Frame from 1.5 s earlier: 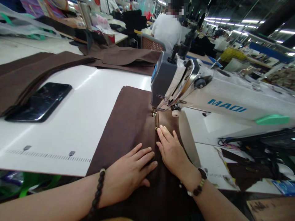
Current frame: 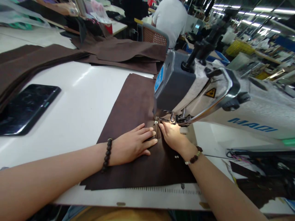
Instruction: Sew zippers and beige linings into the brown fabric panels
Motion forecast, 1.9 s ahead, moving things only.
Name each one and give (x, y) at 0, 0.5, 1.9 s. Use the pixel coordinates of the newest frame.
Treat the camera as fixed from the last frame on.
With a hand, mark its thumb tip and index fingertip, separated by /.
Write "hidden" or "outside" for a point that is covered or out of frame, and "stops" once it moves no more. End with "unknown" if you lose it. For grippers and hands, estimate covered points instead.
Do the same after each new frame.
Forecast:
left hand: (151, 153)/(157, 142) (154, 159)/(158, 142) (152, 160)/(158, 142)

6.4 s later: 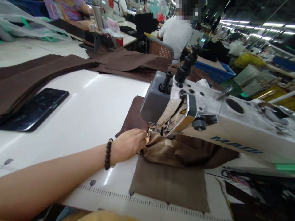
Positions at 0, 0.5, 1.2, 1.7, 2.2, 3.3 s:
brown fabric panel with zipper: (171, 147) (172, 139) (177, 145) (181, 143) (185, 154) (177, 156)
beige lining piece: (170, 183) (170, 183) (164, 187) (159, 149) hidden hidden
left hand: (147, 144)/(146, 145) (147, 130)/(148, 133) (147, 145)/(150, 145) (153, 138)/(150, 140) (149, 142)/(145, 143) (144, 157)/(146, 137)

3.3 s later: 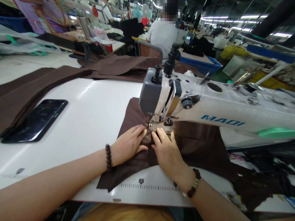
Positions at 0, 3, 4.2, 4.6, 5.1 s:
brown fabric panel with zipper: (177, 144) (167, 142) (176, 142) stops
left hand: (148, 150)/(147, 132) (153, 144)/(148, 129) (152, 143)/(148, 128) (152, 141)/(148, 128) (151, 140)/(148, 127)
right hand: (154, 145)/(152, 133) (163, 140)/(160, 130) (155, 137)/(153, 127) (155, 136)/(153, 127) (159, 134)/(160, 128)

